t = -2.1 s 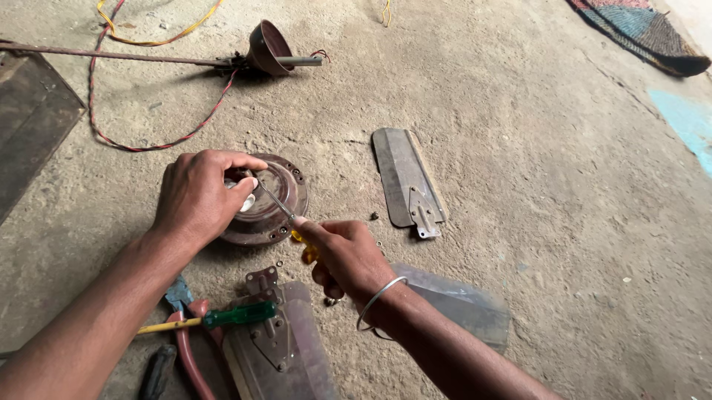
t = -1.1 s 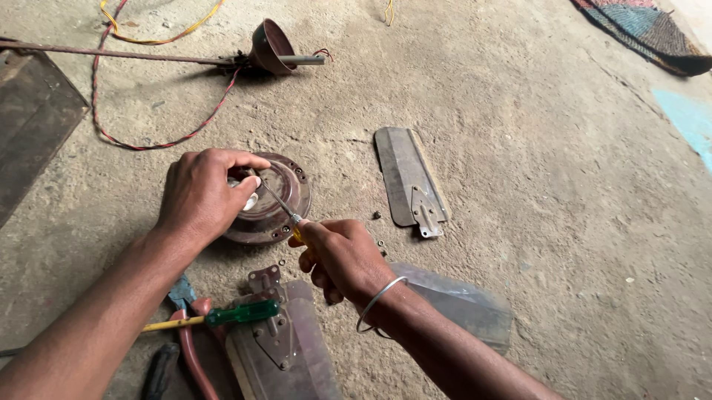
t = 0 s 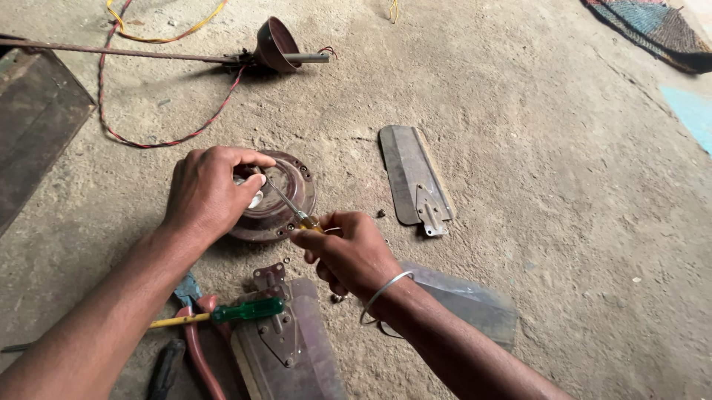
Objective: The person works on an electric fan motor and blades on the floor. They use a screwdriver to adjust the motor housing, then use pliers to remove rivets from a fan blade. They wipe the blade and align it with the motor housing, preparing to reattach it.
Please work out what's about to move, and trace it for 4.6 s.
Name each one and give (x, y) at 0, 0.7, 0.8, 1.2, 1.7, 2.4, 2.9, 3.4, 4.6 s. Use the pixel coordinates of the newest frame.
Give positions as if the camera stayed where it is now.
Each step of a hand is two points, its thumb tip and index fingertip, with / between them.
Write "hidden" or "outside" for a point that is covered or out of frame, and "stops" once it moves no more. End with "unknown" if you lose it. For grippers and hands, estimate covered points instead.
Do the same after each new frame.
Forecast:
yellow-handled screwdriver: (306, 221) (300, 218) (308, 220) (312, 218) (308, 260) (311, 294) stops
left hand: (264, 179)/(269, 164) (261, 176)/(268, 160) (259, 178)/(265, 157) (260, 198)/(244, 169) (263, 198)/(247, 168) (240, 182)/(241, 179) (240, 178)/(247, 178) (242, 179)/(240, 177) (244, 180)/(251, 182)
right hand: (295, 233)/(307, 250) (299, 227)/(296, 254) (309, 229)/(306, 253) (306, 237)/(321, 243) (302, 277)/(316, 263) (291, 211)/(300, 204) (257, 171)/(264, 164) (260, 185)/(262, 163) (272, 189)/(257, 165)

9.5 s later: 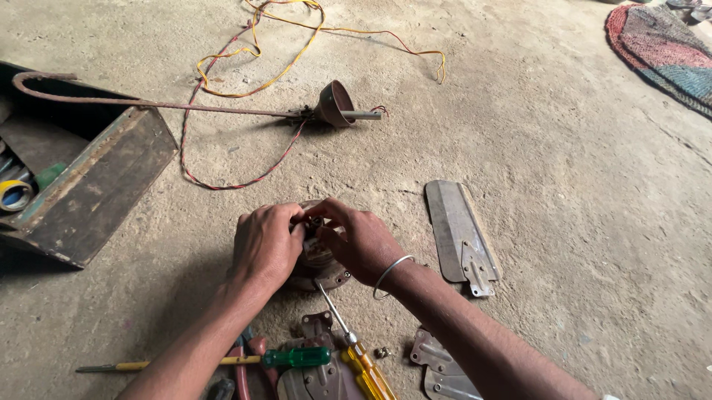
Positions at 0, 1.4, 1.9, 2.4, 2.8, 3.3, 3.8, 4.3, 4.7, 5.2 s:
green-handled screwdriver: (235, 361) (235, 361) (235, 361) (235, 361) (235, 361) (235, 361) (193, 361) (188, 375) (178, 344) outside
round brown fan motor with white capacitor: (314, 246) (315, 248) (313, 245) (271, 269) stops
maroon metal fan blade: (320, 383) (320, 383) (320, 383) (320, 383) (320, 383) (320, 383) (320, 383) (320, 383) (320, 383) outside
left hand: (299, 228)/(301, 222) (301, 230)/(301, 227) (303, 221)/(302, 212) (357, 291)/(343, 222) (315, 295)/(334, 235) (287, 318)/(290, 288) (252, 360)/(261, 340) (208, 373)/(200, 359) (171, 379)/(164, 349) (280, 376)/(262, 357)
right hand: (321, 234)/(312, 216) (320, 233)/(312, 218) (319, 239)/(310, 203) (405, 225)/(323, 230) (354, 283)/(348, 230) (310, 317)/(304, 285) (291, 369)/(285, 331) (284, 377)/(275, 341) (301, 370)/(294, 336) (323, 373)/(319, 328)

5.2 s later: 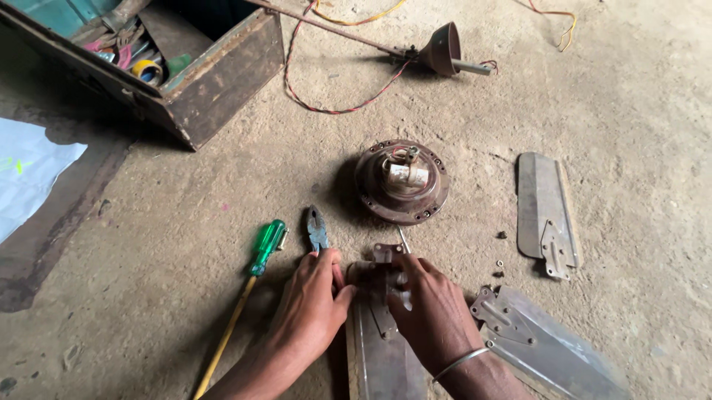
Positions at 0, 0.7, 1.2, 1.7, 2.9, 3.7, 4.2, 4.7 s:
maroon metal fan blade: (385, 344) (385, 339) (385, 336) (395, 288) (397, 188) (358, 175) (360, 170) (360, 167)
left hand: (349, 291)/(337, 270) (355, 300)/(344, 289) (358, 280)/(350, 293) (328, 210)/(332, 221) (295, 149)/(328, 186) (407, 211)/(403, 203) (402, 215)/(394, 216) (400, 225)/(370, 212)
right hand: (394, 299)/(397, 259) (400, 300)/(421, 286) (402, 296)/(414, 272) (411, 261)/(400, 247) (487, 207)/(491, 184) (469, 224)/(456, 220) (455, 234)/(448, 229) (440, 237)/(430, 234)

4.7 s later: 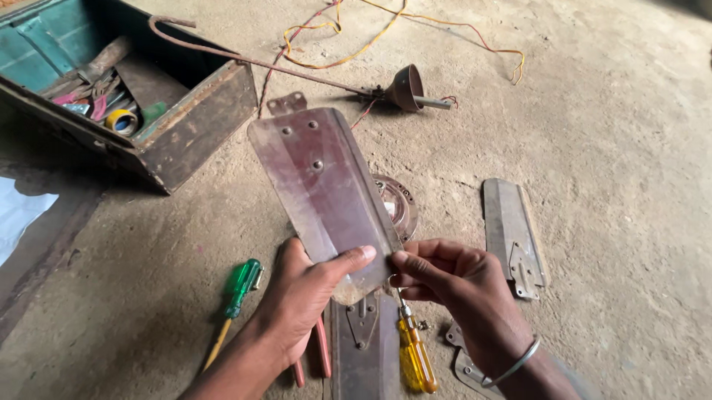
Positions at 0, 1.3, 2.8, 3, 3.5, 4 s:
maroon metal fan blade: (327, 200) (333, 199) (347, 209) (349, 206) (369, 211) (475, 236)
left hand: (367, 252)/(340, 242) (362, 262)/(344, 244) (363, 274)/(332, 260) (365, 272)/(335, 260) (372, 280)/(362, 264) (463, 309)/(455, 289)
right hand: (406, 261)/(398, 259) (391, 274)/(389, 265) (380, 287)/(385, 264) (382, 287)/(386, 266) (401, 260)/(396, 266) (468, 258)/(467, 254)

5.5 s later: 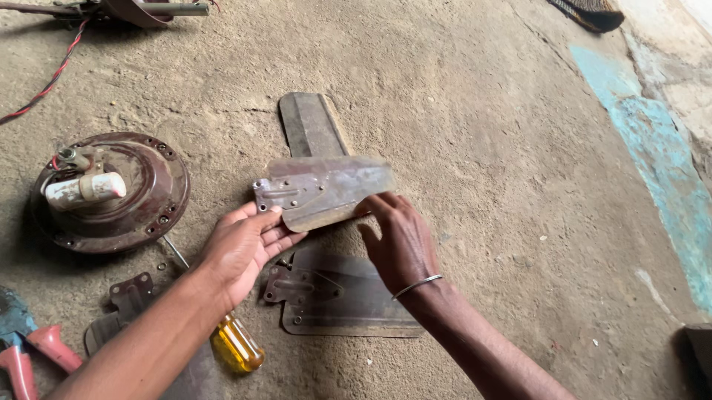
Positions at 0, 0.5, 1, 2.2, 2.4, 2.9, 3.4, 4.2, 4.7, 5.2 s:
dark metal fan blade: (354, 296) (344, 300) (333, 294) (342, 280) (342, 253) (316, 270) (236, 257) (181, 260) (168, 296) (111, 237)
left hand: (276, 210)/(290, 203) (281, 239)/(268, 223) (269, 248)/(249, 209) (272, 266)/(277, 249) (263, 256)/(266, 242) (239, 215)/(241, 206) (167, 207)/(183, 204) (127, 230)/(155, 233) (73, 243)/(155, 248) outside/(12, 242)
right hand: (361, 226)/(360, 215) (342, 265)/(345, 246) (323, 305)/(335, 252) (319, 274)/(318, 228) (317, 256)/(312, 226) (295, 233)/(298, 214) (261, 205)/(258, 210) (219, 224)/(225, 234) (230, 209)/(227, 209) (234, 191)/(243, 197)

